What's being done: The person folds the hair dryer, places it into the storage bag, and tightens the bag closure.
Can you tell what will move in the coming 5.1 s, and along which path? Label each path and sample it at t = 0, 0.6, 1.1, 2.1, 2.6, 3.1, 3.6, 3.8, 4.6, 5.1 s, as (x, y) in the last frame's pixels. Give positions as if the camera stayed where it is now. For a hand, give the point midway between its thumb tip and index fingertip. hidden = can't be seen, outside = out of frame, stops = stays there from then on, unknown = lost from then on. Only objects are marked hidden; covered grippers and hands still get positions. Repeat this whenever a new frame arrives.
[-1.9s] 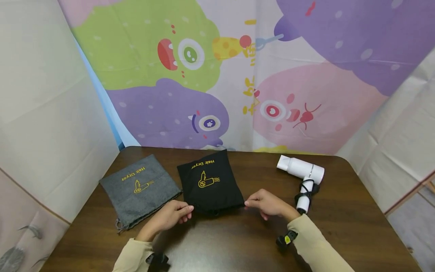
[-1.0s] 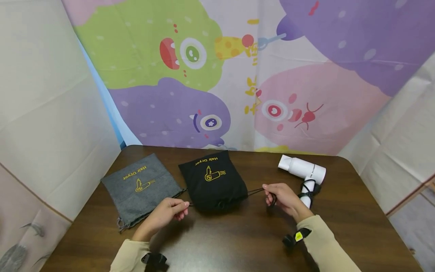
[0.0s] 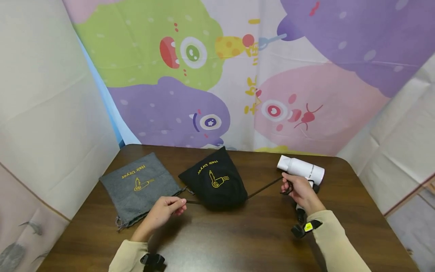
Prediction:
black drawstring bag: (216, 181) (215, 181) (216, 180) (218, 182) (219, 182) (219, 182) (224, 180) (227, 177) (230, 178) (232, 178)
left hand: (185, 201) (194, 187) (198, 185) (200, 186) (197, 177) (201, 177) (210, 173) (214, 171) (210, 171) (214, 165)
right hand: (279, 174) (268, 169) (262, 177) (257, 176) (243, 169) (229, 173) (233, 171) (237, 170) (245, 168) (248, 169)

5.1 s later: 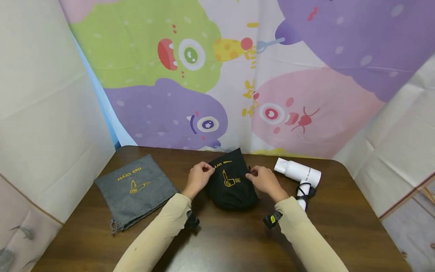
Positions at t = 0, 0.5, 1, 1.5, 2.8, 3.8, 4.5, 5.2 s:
left hand: (212, 167) (223, 162) (242, 158) (257, 159) (272, 163) (271, 171) (270, 167) (269, 160)
right hand: (246, 171) (255, 172) (271, 174) (285, 177) (297, 194) (290, 205) (291, 202) (293, 196)

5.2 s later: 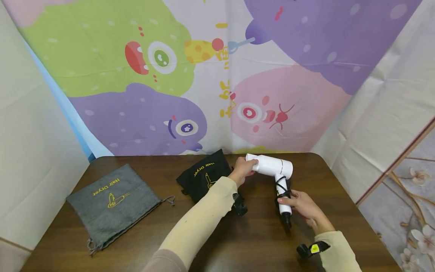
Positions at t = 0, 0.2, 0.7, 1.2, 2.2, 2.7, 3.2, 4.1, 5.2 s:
white hair dryer: (277, 174) (276, 173) (271, 170) (265, 169) (243, 171) (234, 175) (227, 177) (220, 185) (214, 194)
left hand: (250, 159) (250, 158) (244, 152) (238, 153) (215, 159) (205, 167) (198, 171) (196, 179) (201, 191)
right hand: (276, 193) (274, 192) (270, 189) (267, 189) (252, 189) (245, 190) (241, 190) (239, 193) (236, 197)

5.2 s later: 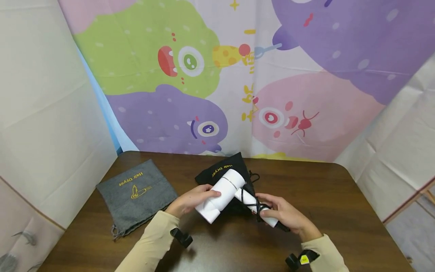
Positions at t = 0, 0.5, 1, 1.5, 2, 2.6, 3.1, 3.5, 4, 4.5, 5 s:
white hair dryer: (231, 195) (230, 198) (232, 196) (234, 196) (233, 193) (237, 191) (239, 192) (241, 197) (239, 195) stops
left hand: (218, 191) (222, 195) (224, 190) (224, 190) (224, 186) (228, 183) (229, 184) (233, 189) (231, 188) (230, 186) (229, 184)
right hand: (253, 200) (250, 202) (250, 196) (250, 194) (250, 191) (248, 188) (249, 188) (248, 190) (246, 187) stops

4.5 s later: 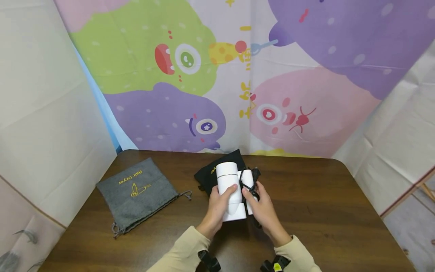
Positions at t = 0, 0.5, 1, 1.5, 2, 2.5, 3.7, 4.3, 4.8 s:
left hand: (228, 183) (227, 181) (223, 180) (221, 180) (222, 181) (220, 184) (167, 186) (162, 198) (161, 202)
right hand: (243, 182) (244, 182) (241, 188) (239, 195) (240, 195) (242, 195) stops

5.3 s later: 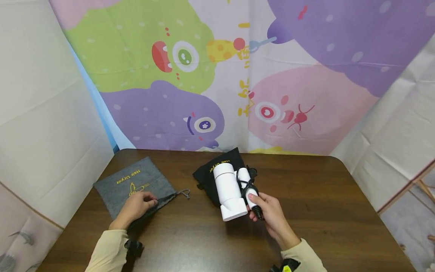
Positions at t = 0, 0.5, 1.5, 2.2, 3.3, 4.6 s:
white hair dryer: (235, 191) (233, 192) (226, 197) (217, 207) (214, 215) (210, 219)
gray drawstring bag: (134, 191) (137, 193) (160, 198) (174, 199) (181, 199) (193, 196)
left hand: (158, 198) (159, 189) (178, 179) (192, 176) (204, 182) (211, 191)
right hand: (244, 194) (242, 194) (236, 198) (229, 204) (219, 211) (217, 208)

